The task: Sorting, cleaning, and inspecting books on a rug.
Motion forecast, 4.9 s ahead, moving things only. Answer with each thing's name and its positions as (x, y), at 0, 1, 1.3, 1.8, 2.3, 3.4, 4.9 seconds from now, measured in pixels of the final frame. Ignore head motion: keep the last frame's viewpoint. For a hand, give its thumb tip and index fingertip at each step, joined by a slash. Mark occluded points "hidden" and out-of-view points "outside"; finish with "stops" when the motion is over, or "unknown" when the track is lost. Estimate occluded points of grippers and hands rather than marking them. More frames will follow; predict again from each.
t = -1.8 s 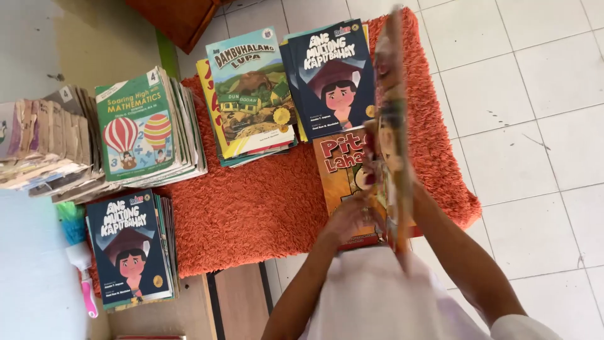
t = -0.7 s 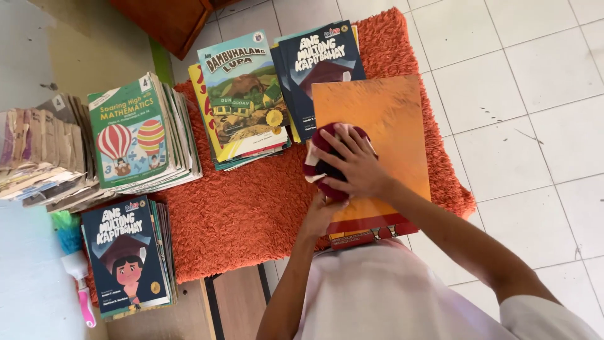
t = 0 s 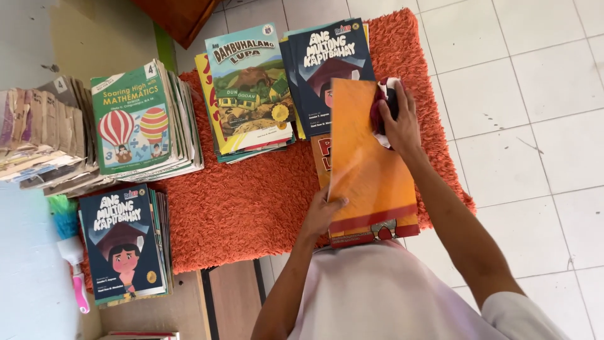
orange Pito Lahat book: (368, 156) (317, 108) (355, 127) (373, 161) (361, 155) (355, 211) (355, 211)
maroon, white and navy cleaning cloth: (387, 111) (420, 172) (432, 169) (432, 169) (432, 169) (424, 156) (350, 168)
navy Ang Multong Kapitbahay book: (326, 68) (326, 68) (326, 68) (326, 68) (326, 68) (333, 38) (348, 113)
left hand: (345, 204)/(347, 189) (300, 170)/(305, 165) (320, 186)/(360, 193) (337, 179)/(335, 175) (326, 190)/(313, 173) (316, 125)/(294, 111) (326, 170)/(320, 157)
right hand: (378, 104)/(392, 83) (405, 169)/(424, 150) (386, 152)/(364, 155) (392, 168)/(405, 155) (385, 175)/(401, 154) (408, 164)/(415, 148) (342, 155)/(343, 147)

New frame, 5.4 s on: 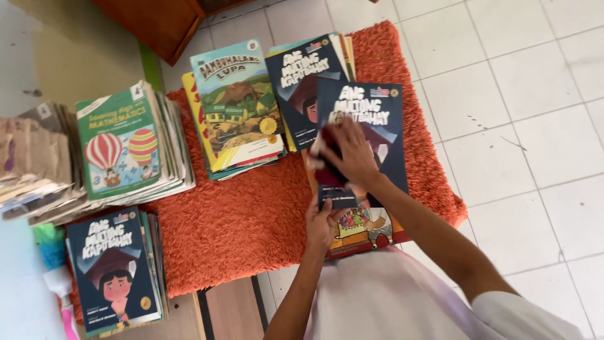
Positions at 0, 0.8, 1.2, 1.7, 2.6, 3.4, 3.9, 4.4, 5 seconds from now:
maroon, white and navy cleaning cloth: (332, 156) (328, 129) (347, 117) (342, 151) (389, 133) (362, 156) (330, 174) (373, 161) (398, 149)
navy Ang Multong Kapitbahay book: (363, 144) (364, 145) (370, 153) (353, 134) (343, 116) (353, 121) (326, 147) (330, 152) (349, 137)
left hand: (331, 199)/(324, 184) (328, 202)/(322, 187) (332, 203)/(326, 186) (321, 194)/(315, 178) (316, 184)/(306, 167) (371, 198)/(337, 154) (353, 215)/(338, 177) (332, 214)/(328, 192) (324, 194)/(312, 169)
right hand: (316, 166)/(318, 138) (318, 140)/(322, 108) (332, 124)/(341, 96) (336, 148)/(344, 121) (375, 131)/(386, 114) (353, 160)/(366, 138) (323, 180)/(324, 158) (357, 157)/(370, 135) (380, 155)/(399, 118)

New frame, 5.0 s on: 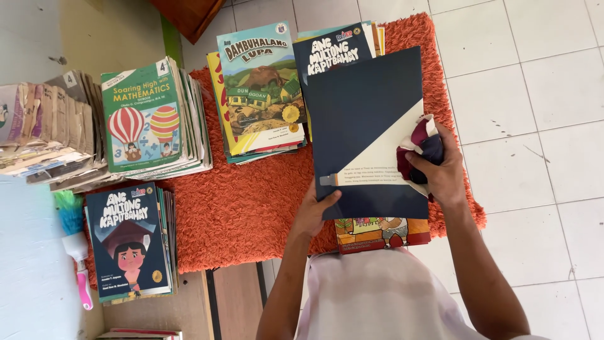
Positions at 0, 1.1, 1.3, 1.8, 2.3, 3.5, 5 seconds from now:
maroon, white and navy cleaning cloth: (420, 153) (348, 135) (387, 99) (379, 159) (437, 175) (448, 176) (439, 168)
navy Ang Multong Kapitbahay book: (368, 137) (389, 159) (389, 157) (341, 108) (316, 101) (378, 185) (371, 225)
navy Ang Multong Kapitbahay book: (332, 49) (332, 49) (332, 49) (332, 49) (332, 49) (332, 49) (375, 34)
left hand: (337, 192)/(325, 166) (359, 208)/(357, 188) (358, 207)/(357, 186) (315, 170)/(307, 155) (307, 167)/(291, 150) (345, 208)/(332, 189) (311, 120)/(301, 111)
right hand: (399, 158)/(423, 122) (344, 137)/(344, 105) (359, 112)/(364, 84) (366, 154)/(371, 156) (426, 172)/(449, 155) (400, 182)/(415, 164) (429, 170)/(442, 159)

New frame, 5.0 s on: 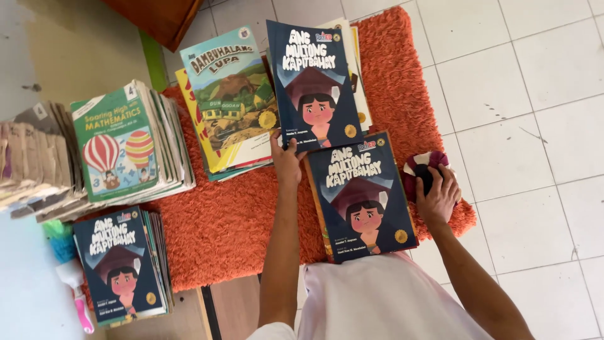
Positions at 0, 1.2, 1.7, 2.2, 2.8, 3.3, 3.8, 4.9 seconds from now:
maroon, white and navy cleaning cloth: (427, 175) (343, 160) (335, 158) (405, 142) (406, 126) (424, 151) (400, 152) (333, 146)
navy Ang Multong Kapitbahay book: (315, 88) (353, 162) (365, 181) (379, 203) (368, 203) (335, 175) (359, 184) (362, 169)
left hand: (291, 136)/(281, 128) (326, 210)/(317, 193) (329, 215)/(325, 196) (324, 215)/(323, 198) (331, 223)/(332, 206) (316, 212)/(315, 198) (352, 222)/(356, 217) (348, 221)/(338, 200)
right hand: (417, 177)/(429, 165) (330, 171)/(333, 142) (331, 164)/(331, 137) (399, 139)/(409, 125) (398, 130)/(408, 111) (433, 134)/(433, 136) (387, 156)/(387, 149) (326, 178)/(319, 145)

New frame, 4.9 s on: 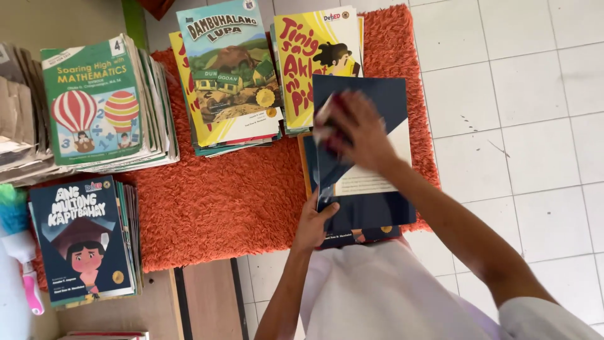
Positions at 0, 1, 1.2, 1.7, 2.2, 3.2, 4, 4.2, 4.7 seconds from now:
maroon, white and navy cleaning cloth: (338, 125) (367, 119) (378, 168) (429, 166) (439, 174) (439, 174) (439, 174) (439, 174) (437, 182)
navy Ang Multong Kapitbahay book: (363, 153) (316, 110) (309, 104) (356, 129) (374, 168) (356, 182) (357, 187) stops
yellow Tinig sa Aklat ni Pido book: (316, 61) (316, 61) (316, 61) (316, 61) (316, 61) (316, 61) (340, 52) (348, 42) (317, 109)
left hand: (341, 206)/(332, 184) (307, 177)/(296, 157) (298, 167)/(278, 146) (346, 195)/(346, 188) (319, 176)/(338, 172) (326, 193)/(311, 175) (310, 117)/(290, 110) (301, 113)/(294, 112) (291, 170)/(282, 155)
right hand: (325, 159)/(322, 123) (355, 123)/(364, 110) (367, 169)/(373, 159) (407, 164)/(411, 153) (403, 167)/(413, 148) (383, 179)/(397, 161) (383, 181)/(397, 164) (384, 182)/(398, 164) (411, 184)/(420, 160)

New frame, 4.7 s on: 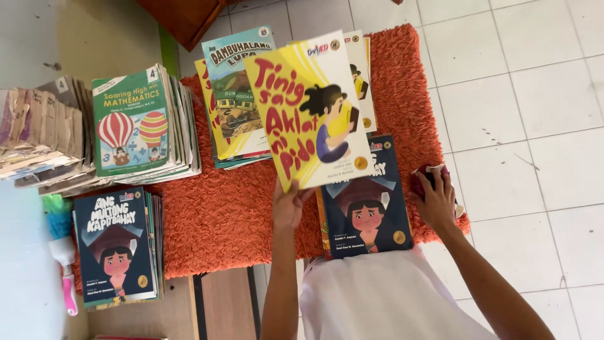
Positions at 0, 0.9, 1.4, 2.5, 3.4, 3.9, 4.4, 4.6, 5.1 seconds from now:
maroon, white and navy cleaning cloth: (434, 189) (371, 227) (353, 194) (349, 207) (404, 171) (407, 179) (373, 169) (352, 156) (381, 132)
yellow Tinig sa Aklat ni Pido book: (310, 111) (358, 168) (395, 178) (369, 160) (364, 163) (346, 165) (393, 193) (380, 187) (372, 181)
left hand: (296, 179)/(288, 166) (334, 220)/(329, 203) (356, 233)/(355, 212) (330, 220)/(327, 198) (337, 218)/(351, 206) (331, 207)/(327, 196) (355, 220)/(357, 213) (352, 224)/(354, 220) (341, 215)/(344, 201)
right hand: (413, 196)/(421, 173) (369, 221)/(368, 189) (347, 191)/(345, 162) (338, 210)/(343, 171) (399, 148)/(390, 146) (389, 167)/(404, 160) (351, 172)/(364, 134) (343, 182)/(336, 148) (371, 123)/(382, 95)

